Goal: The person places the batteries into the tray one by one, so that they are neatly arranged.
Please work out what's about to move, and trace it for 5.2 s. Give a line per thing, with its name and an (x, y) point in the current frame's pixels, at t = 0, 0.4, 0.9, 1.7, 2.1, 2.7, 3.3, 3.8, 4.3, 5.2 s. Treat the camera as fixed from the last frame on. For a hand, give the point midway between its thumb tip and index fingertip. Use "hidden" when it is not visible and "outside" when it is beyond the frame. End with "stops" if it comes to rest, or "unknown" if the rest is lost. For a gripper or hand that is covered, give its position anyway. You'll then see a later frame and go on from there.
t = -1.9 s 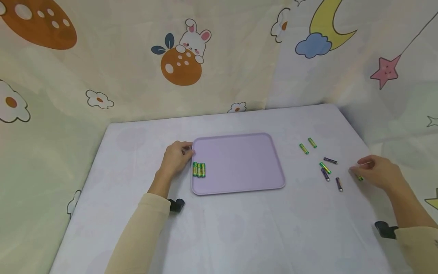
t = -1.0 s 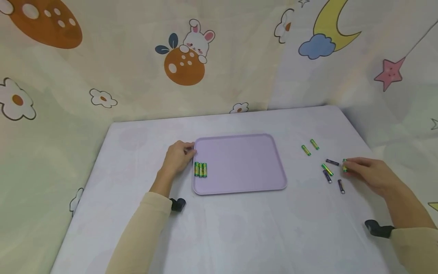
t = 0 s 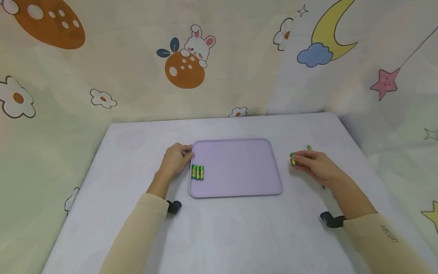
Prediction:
green and yellow battery: (293, 159) (266, 161) (247, 160) (223, 164) (214, 171) (205, 173) stops
right hand: (296, 157) (269, 159) (249, 158) (224, 163) (212, 168) (208, 169) (213, 171) (224, 167) (243, 162) (285, 149)

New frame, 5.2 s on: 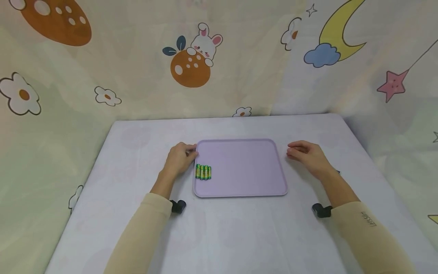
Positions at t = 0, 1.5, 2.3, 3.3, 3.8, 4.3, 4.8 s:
green and yellow battery: (316, 151) (316, 151) (315, 152) (295, 151) (273, 156) (250, 162) (229, 165)
right hand: (291, 149) (319, 147) (318, 149) (297, 148) (276, 153) (252, 159) (230, 164)

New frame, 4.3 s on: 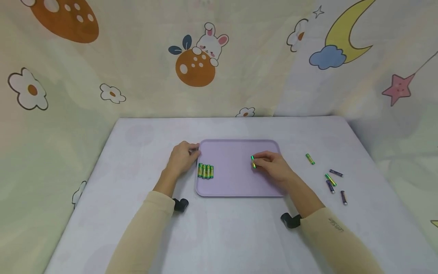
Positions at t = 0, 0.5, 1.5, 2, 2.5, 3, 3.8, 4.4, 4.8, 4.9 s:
green and yellow battery: (253, 162) (232, 165) (215, 172) stops
right hand: (255, 160) (233, 164) (222, 168) (243, 169) (266, 164) (282, 161) (314, 154) (315, 158) stops

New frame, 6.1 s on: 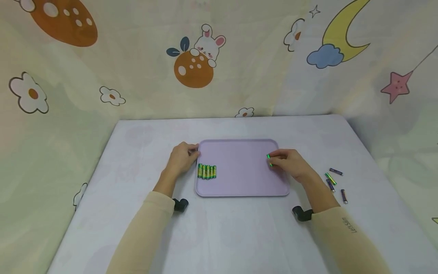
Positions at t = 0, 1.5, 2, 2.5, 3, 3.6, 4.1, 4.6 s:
green and yellow battery: (270, 161) (224, 170) (219, 172) stops
right hand: (271, 158) (225, 170) (227, 168) (243, 170) (258, 173) (282, 169) (303, 164) (326, 166)

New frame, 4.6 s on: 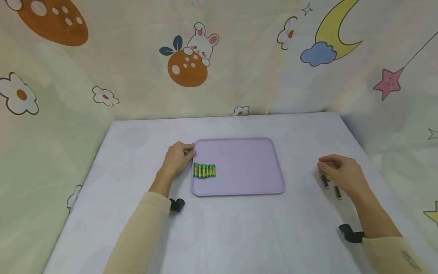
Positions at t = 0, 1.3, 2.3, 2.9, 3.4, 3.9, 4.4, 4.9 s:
green and yellow battery: (324, 175) (325, 174) (292, 163) (257, 159) (235, 167) (223, 170) (217, 170) (217, 170)
right hand: (321, 163) (329, 171) (293, 159) (259, 156) (236, 164) (224, 168) (224, 167) (234, 171)

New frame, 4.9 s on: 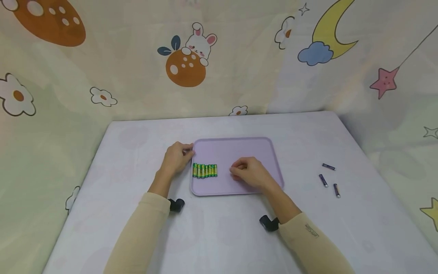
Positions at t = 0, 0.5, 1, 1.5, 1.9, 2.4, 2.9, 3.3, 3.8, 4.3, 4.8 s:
dark purple battery: (336, 190) (336, 190) (336, 190) (336, 190) (336, 190) (336, 190) (337, 190) (328, 181) (286, 168) (254, 162) (238, 163)
right hand: (233, 171) (252, 171) (269, 172) (295, 174) (320, 173) (341, 183) (341, 189) (329, 179) (288, 166) (255, 160) (241, 161)

